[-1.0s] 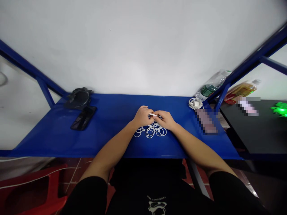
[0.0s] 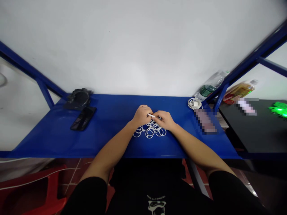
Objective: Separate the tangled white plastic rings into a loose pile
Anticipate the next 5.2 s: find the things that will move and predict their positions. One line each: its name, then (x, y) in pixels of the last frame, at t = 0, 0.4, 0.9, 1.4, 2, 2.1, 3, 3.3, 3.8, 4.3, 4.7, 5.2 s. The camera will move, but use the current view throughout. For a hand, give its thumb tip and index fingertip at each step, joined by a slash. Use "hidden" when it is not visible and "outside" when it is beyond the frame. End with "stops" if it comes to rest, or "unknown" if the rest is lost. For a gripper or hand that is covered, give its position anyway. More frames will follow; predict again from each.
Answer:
white plastic ring: (152, 115) (159, 106) (150, 103) stops
white plastic ring: hidden hidden hidden (160, 110) (153, 111) (153, 111) (158, 106) stops
white plastic ring: hidden hidden hidden hidden hidden hidden hidden (157, 118) (156, 113) (152, 112) (151, 113) (148, 104)
left hand: (151, 115)/(151, 116) (151, 112)/(153, 110) (155, 116)/(156, 116) (155, 114)/(157, 112) (152, 111)/(155, 111) (151, 111)/(154, 111) (152, 113)/(153, 111) (154, 116)/(155, 115) (153, 112)/(156, 111) (150, 111)/(153, 112) (148, 111)/(154, 110) (150, 109)/(152, 108)
right hand: (152, 118)/(152, 118) (161, 107)/(159, 103) (163, 112)/(160, 110) (162, 108)/(161, 108) (156, 113)/(155, 113) (155, 114)/(154, 113) (159, 110)/(157, 106) (158, 117)/(159, 118) (157, 111)/(157, 112) (154, 114)/(154, 114) (153, 116)/(155, 118) (159, 109)/(159, 107)

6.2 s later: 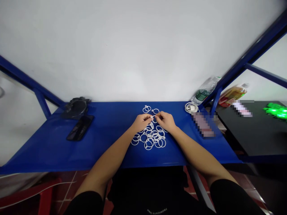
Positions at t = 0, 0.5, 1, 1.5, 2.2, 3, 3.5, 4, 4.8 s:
white plastic ring: (154, 119) (153, 116) (150, 117) (153, 111) stops
white plastic ring: hidden hidden hidden hidden (163, 124) (153, 118) (150, 119) (155, 114) (149, 111)
left hand: (152, 118)/(153, 119) (150, 116)/(153, 116) (147, 118)/(150, 119) (148, 115)/(150, 113) (153, 124)/(156, 123) (152, 119)/(153, 117) (149, 119)/(151, 118) (146, 114)/(147, 110) (150, 119)/(151, 114)
right hand: (156, 117)/(156, 118) (155, 117)/(155, 118) (153, 120)/(153, 119) (156, 115)/(153, 115) (163, 123)/(163, 123) (154, 120)/(154, 120) (153, 121)/(152, 120) (156, 116)/(154, 113) (169, 125)/(168, 125)

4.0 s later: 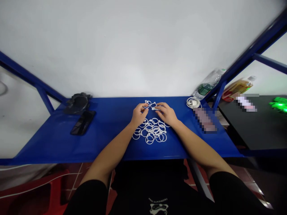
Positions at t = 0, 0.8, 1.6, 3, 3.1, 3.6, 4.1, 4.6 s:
white plastic ring: (155, 109) (150, 106) stops
white plastic ring: hidden (169, 122) (155, 113) (144, 107) stops
white plastic ring: hidden hidden hidden (155, 121) (156, 121) (154, 115) (157, 115) (152, 115)
left hand: (147, 109)/(148, 106) (151, 114)/(151, 109) (154, 114)/(152, 117) (146, 109)/(146, 107) (147, 109)/(147, 108) (154, 117)/(156, 113) (153, 115)/(154, 114) (150, 116)/(152, 116)
right hand: (156, 111)/(154, 108) (169, 120)/(169, 120) (158, 114)/(155, 115) (154, 122)/(154, 120) (154, 121)/(153, 120) (157, 115)/(156, 115) (158, 113)/(156, 112) (154, 117)/(152, 117)

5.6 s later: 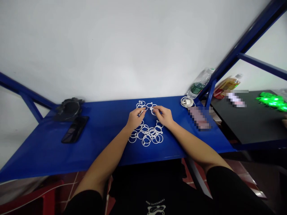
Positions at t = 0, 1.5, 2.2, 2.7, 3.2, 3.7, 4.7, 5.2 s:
white plastic ring: (153, 111) (148, 114) (145, 113) stops
white plastic ring: hidden hidden hidden hidden (141, 121) (146, 114) (148, 116) (146, 115)
left hand: (144, 112)/(146, 108) (144, 116)/(147, 118) (142, 112)/(146, 112) (143, 112)/(144, 109) (140, 119)/(139, 120) (144, 113)/(146, 109) (144, 113)/(146, 113) (143, 112)/(146, 110)
right hand: (155, 110)/(152, 108) (150, 116)/(147, 111) (153, 111)/(152, 111) (152, 111)/(153, 111) (150, 114)/(150, 112) (149, 118)/(150, 118) stops

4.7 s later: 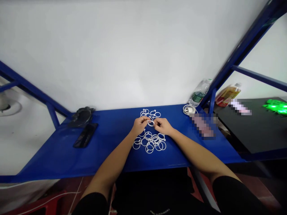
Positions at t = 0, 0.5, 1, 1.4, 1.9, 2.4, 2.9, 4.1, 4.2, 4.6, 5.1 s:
white plastic ring: (151, 123) (149, 122) (152, 117) (152, 117) hidden hidden hidden hidden hidden hidden hidden
white plastic ring: (142, 133) (142, 133) (142, 133) (142, 132) (150, 124) (151, 125) (153, 123) (154, 126) stops
left hand: (147, 121)/(149, 121) (146, 119)/(149, 118) (146, 128)/(146, 126) (144, 129)/(146, 128) (149, 122)/(152, 120) (151, 123)/(153, 118) (153, 124)/(153, 118) (153, 124)/(152, 126) (153, 123)/(151, 126) (152, 123)/(150, 126) (154, 125)/(151, 129)
right hand: (155, 126)/(155, 126) (153, 127)/(154, 127) (156, 120)/(153, 119) (154, 121)/(153, 121) (152, 124)/(151, 124) (154, 124)/(151, 123) (156, 123)/(152, 123) (153, 124)/(152, 123) (153, 124)/(151, 123) (154, 122)/(150, 123) (156, 124)/(152, 126)

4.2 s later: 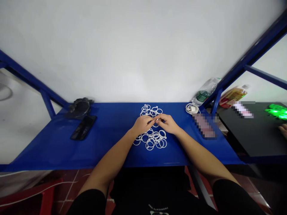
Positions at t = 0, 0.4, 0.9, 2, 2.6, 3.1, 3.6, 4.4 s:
white plastic ring: (156, 123) (155, 123) (155, 125) (141, 118) (141, 118) hidden hidden hidden
white plastic ring: hidden hidden hidden (152, 132) (155, 129) (155, 122) (155, 121) (163, 110)
left hand: (155, 121)/(153, 124) (154, 120)/(152, 124) (156, 123)/(153, 126) (151, 127)/(148, 129) (151, 129)/(152, 128) (155, 121)/(155, 118) (152, 119)/(154, 119) (150, 120)/(151, 119)
right hand: (156, 122)/(153, 121) (157, 120)/(153, 121) (159, 122)/(154, 124) (155, 128)/(152, 128) (155, 127)/(155, 127) (157, 120)/(158, 121) (156, 120)/(156, 121) (162, 114)/(160, 113)

